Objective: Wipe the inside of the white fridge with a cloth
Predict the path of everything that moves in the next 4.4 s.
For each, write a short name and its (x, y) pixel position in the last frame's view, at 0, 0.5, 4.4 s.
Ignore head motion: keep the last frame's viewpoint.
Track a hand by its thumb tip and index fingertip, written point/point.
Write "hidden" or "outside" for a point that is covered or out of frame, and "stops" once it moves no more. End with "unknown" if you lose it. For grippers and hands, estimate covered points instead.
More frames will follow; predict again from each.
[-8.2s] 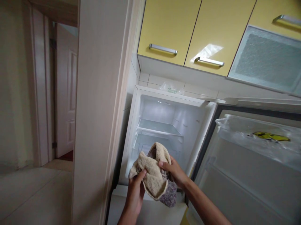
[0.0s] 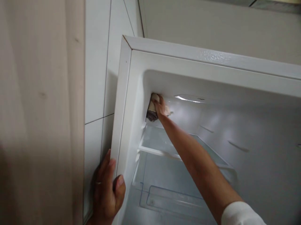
beige and purple cleaning cloth: (155, 108) (152, 117) (158, 109)
left hand: (121, 174)/(113, 162) (118, 176)/(111, 162) (113, 175)/(110, 165)
right hand: (154, 100)/(155, 94) (150, 115)/(157, 95) (154, 103)/(153, 96)

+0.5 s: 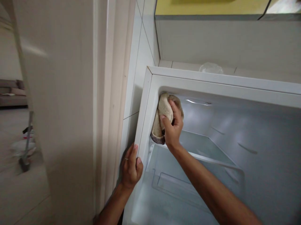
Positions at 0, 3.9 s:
beige and purple cleaning cloth: (164, 117) (169, 110)
right hand: (162, 116)/(167, 101) (165, 104)/(165, 98)

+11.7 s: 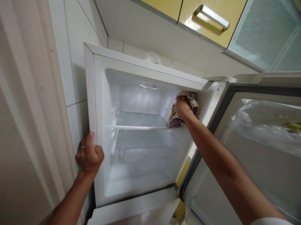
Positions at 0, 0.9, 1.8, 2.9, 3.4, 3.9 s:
beige and purple cleaning cloth: (184, 110) (186, 125) (182, 110) hidden hidden (132, 119)
right hand: (176, 105)/(177, 99) (182, 120)/(183, 111) (177, 107)/(180, 98) unknown

